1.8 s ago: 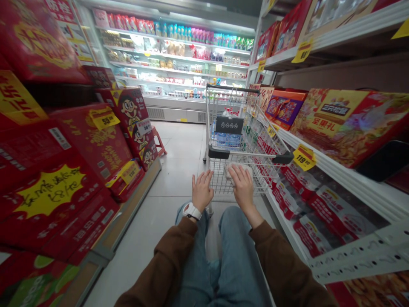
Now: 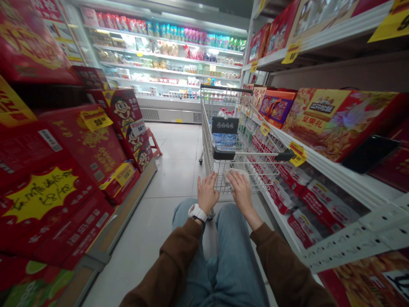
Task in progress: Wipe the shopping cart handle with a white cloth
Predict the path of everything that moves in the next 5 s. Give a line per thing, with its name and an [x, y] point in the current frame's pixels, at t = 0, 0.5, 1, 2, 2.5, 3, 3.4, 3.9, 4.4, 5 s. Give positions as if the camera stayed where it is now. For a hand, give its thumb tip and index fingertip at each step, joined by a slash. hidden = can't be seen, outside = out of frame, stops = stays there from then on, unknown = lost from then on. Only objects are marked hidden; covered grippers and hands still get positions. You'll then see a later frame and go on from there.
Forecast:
white cloth: [237, 179] [234, 180] [233, 178] [228, 165] [236, 167] [249, 165] [259, 164] [275, 161] [280, 155] [282, 152]
left hand: [214, 192]/[218, 174] [215, 193]/[219, 176] [209, 189]/[216, 174] [206, 187]/[215, 173] [209, 183]/[216, 172] [219, 165]/[224, 149] [219, 165]/[224, 149] [220, 165]/[224, 150] [215, 156]/[218, 150] [222, 156]/[225, 151]
right hand: [238, 189]/[227, 176] [236, 190]/[224, 177] [235, 189]/[223, 176] [229, 175]/[218, 165] [240, 177]/[227, 166] [253, 177]/[240, 163] [262, 177]/[250, 161] [275, 175]/[266, 159] [284, 167]/[281, 147] [286, 162]/[282, 145]

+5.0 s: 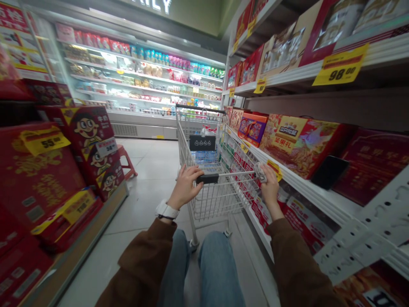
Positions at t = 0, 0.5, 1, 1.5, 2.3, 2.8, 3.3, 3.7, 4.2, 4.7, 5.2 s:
white cloth: [261, 173] [262, 169] [239, 173] [239, 172] [234, 177] [241, 175] [230, 171] [236, 169] [251, 169] [236, 167] [255, 169]
metal wire shopping cart: [216, 163] [207, 163] [186, 165] [173, 164] [162, 167] [153, 170] [150, 173] [148, 172] [155, 177] [166, 175] [164, 173]
left hand: [202, 182]/[205, 176] [217, 188]/[218, 182] [223, 188]/[223, 182] [225, 184]/[229, 178] [222, 176]/[221, 175] [186, 174]/[189, 163] [175, 175]/[178, 159] [150, 176]/[153, 157] [172, 182]/[175, 161] [185, 180]/[188, 160] [181, 178]/[183, 159]
right hand: [266, 183]/[261, 167] [266, 178]/[260, 165] [244, 180]/[234, 170] [245, 179]/[235, 168] [241, 190]/[229, 172] [245, 185]/[237, 169] [237, 180]/[226, 166] [244, 177]/[235, 165] [257, 177]/[248, 165] [242, 178]/[233, 162] [261, 178]/[254, 164]

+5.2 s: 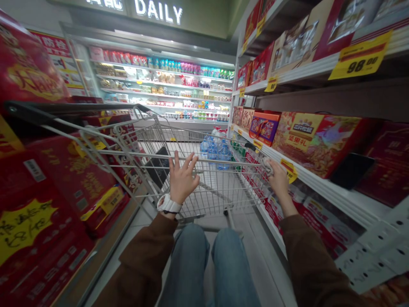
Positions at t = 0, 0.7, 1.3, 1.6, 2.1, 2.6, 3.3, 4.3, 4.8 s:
white cloth: [268, 166] [265, 166] [261, 166] [251, 167] [253, 167] [254, 166] [226, 161] [230, 160] [196, 157]
metal wire shopping cart: [183, 170] [183, 170] [182, 169] [182, 168] [184, 167] [183, 167] [186, 170] [188, 168] [191, 167]
left hand: [197, 174]/[199, 157] [197, 174]/[198, 157] [197, 174]/[198, 156] [197, 174]/[197, 156] [197, 173]/[199, 155] [198, 173]/[198, 156] [198, 173]/[200, 156] [161, 164]/[165, 150] [160, 167]/[163, 151]
right hand: [274, 176]/[267, 161] [272, 174]/[264, 160] [267, 174]/[262, 159] [257, 177]/[250, 160] [259, 178]/[253, 160] [258, 176]/[252, 158] [233, 172]/[224, 154] [235, 169]/[227, 154] [203, 168]/[192, 152]

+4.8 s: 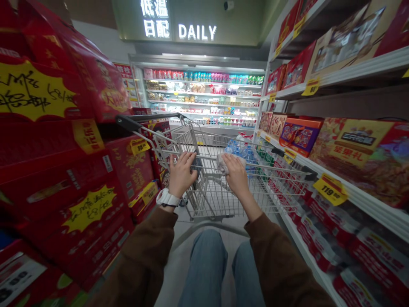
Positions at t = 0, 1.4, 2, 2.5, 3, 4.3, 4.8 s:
white cloth: [226, 163] [196, 162] [233, 167] [205, 166] [204, 168] [205, 171] [209, 172]
left hand: [193, 169]/[197, 155] [177, 171]/[179, 153] [180, 170]/[181, 152] [180, 181]/[182, 161] [183, 180]/[184, 161] [182, 184]/[183, 165] [177, 185]/[179, 166]
right hand: [232, 174]/[222, 157] [200, 172]/[188, 157] [237, 179]/[231, 159] [207, 176]/[197, 161] [206, 177]/[197, 164] [211, 180]/[197, 168] [212, 181]/[200, 170]

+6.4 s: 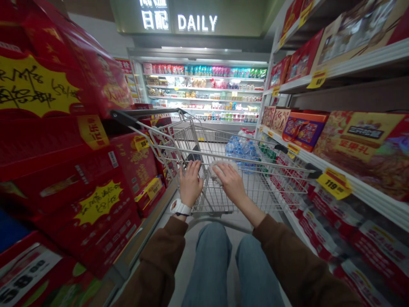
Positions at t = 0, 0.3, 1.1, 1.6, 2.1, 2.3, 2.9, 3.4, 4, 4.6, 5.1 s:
white cloth: [219, 170] [218, 170] [228, 171] [233, 172] [239, 167] [240, 169] [243, 172] [248, 170] [254, 170] [255, 172] [259, 173]
left hand: [199, 178]/[201, 162] [198, 178]/[200, 162] [198, 177]/[199, 161] [220, 180]/[221, 164] [219, 179]/[220, 163] [218, 179]/[220, 163] [219, 177]/[221, 163] [219, 178]/[221, 164] [240, 183]/[243, 168] stops
right hand: [224, 176]/[213, 168] [223, 176]/[213, 168] [234, 178]/[222, 170] [237, 179]/[226, 170] [245, 176]/[232, 165] [246, 178]/[233, 168] [250, 181]/[237, 169] [256, 182]/[243, 168] [262, 182]/[248, 168] [262, 183]/[250, 170] [266, 187]/[252, 172]

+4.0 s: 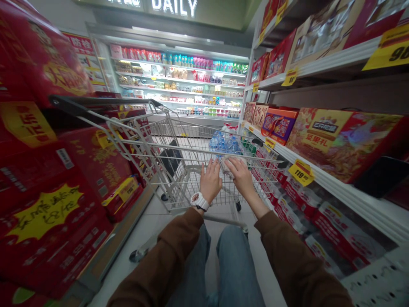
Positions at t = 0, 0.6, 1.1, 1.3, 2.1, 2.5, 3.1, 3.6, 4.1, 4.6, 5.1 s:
white cloth: [231, 165] [233, 166] [235, 168] [236, 168] [235, 173] [239, 172] [247, 168] [250, 169] [251, 170] [251, 173] [257, 173]
left hand: [217, 178]/[220, 164] [217, 177]/[220, 162] [215, 178]/[219, 163] [214, 178]/[218, 164] [208, 179]/[211, 165] [210, 179]/[210, 164] [235, 181]/[237, 165] [233, 182]/[237, 167] [233, 183]/[236, 167] [231, 183]/[235, 168] [230, 184]/[233, 168]
right hand: [239, 176]/[225, 163] [239, 177]/[227, 165] [242, 181]/[229, 167] [243, 181]/[231, 166] [244, 183]/[230, 169] [248, 184]/[235, 169] [256, 181]/[243, 166] [257, 182]/[244, 167] [258, 184]/[246, 168] [260, 186]/[247, 171] [266, 185]/[252, 171]

